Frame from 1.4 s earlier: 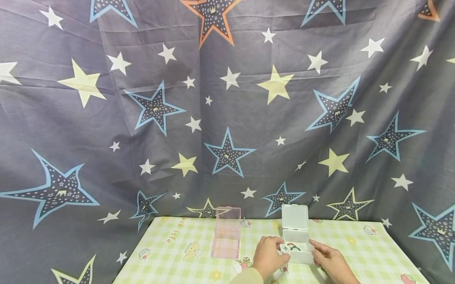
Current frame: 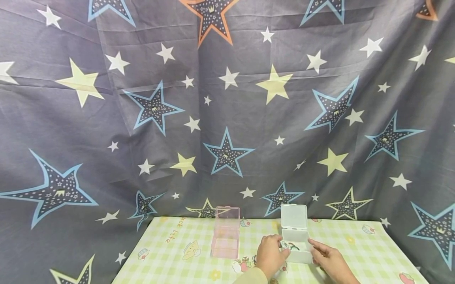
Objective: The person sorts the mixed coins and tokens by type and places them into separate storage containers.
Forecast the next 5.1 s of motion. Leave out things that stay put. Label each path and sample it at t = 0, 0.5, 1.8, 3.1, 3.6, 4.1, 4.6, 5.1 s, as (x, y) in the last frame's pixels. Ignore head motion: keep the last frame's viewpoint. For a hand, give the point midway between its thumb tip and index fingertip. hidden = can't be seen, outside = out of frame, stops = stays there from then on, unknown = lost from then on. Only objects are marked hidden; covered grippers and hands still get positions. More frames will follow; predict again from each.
left hand: (280, 242) (278, 241) (250, 254) (253, 256) stops

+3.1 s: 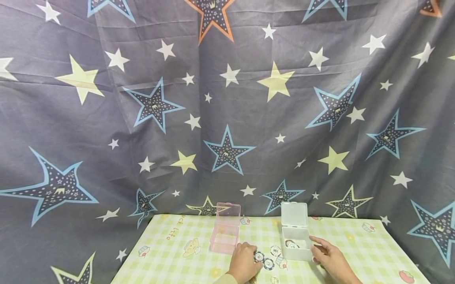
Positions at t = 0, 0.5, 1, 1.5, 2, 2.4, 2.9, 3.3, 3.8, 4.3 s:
black poker chip: (259, 256) (259, 257) (259, 257) (258, 258) (256, 255) (255, 253) (255, 254) (257, 252) (260, 245) (267, 242)
left hand: (253, 254) (254, 256) (254, 257) (253, 257) (252, 256) (250, 254) (251, 254) (251, 252) (255, 245) (261, 242)

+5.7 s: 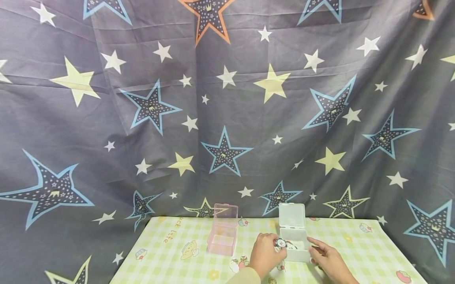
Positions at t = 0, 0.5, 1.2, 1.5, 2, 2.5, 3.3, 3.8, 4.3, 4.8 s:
black poker chip: (281, 243) (285, 245) (287, 245) stops
left hand: (275, 243) (279, 244) (281, 243) (282, 242) (280, 243) (278, 243) (264, 245) (261, 252) (261, 258) (264, 264)

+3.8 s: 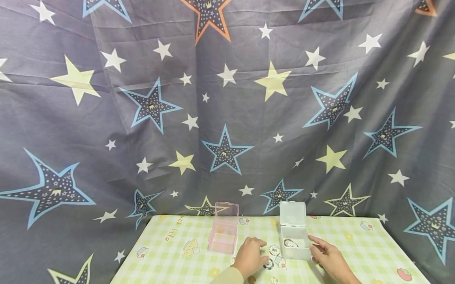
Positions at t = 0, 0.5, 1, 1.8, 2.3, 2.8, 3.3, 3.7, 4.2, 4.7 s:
black poker chip: (269, 263) (269, 263) (268, 262) (268, 263) (269, 264) (268, 264) (268, 262) (267, 258) (267, 252) (268, 248)
left hand: (261, 250) (262, 256) (264, 261) (264, 262) (265, 263) (264, 263) (263, 262) (263, 257) (263, 251) (264, 248)

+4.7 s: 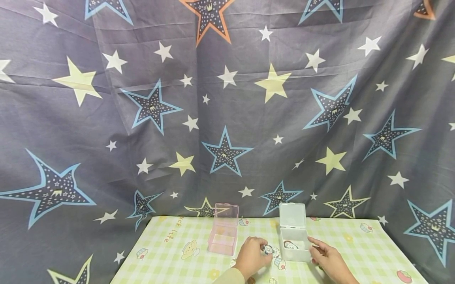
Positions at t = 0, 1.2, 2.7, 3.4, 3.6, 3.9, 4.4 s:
black poker chip: (268, 249) (276, 245) (289, 247) stops
left hand: (263, 249) (272, 244) (285, 246) (286, 245) (285, 243) stops

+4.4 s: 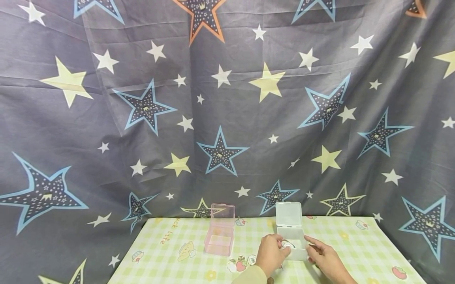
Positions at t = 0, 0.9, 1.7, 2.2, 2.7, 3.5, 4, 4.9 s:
left hand: (280, 242) (246, 243) (246, 258) (247, 259) (247, 259) (248, 259) (249, 259) (252, 253)

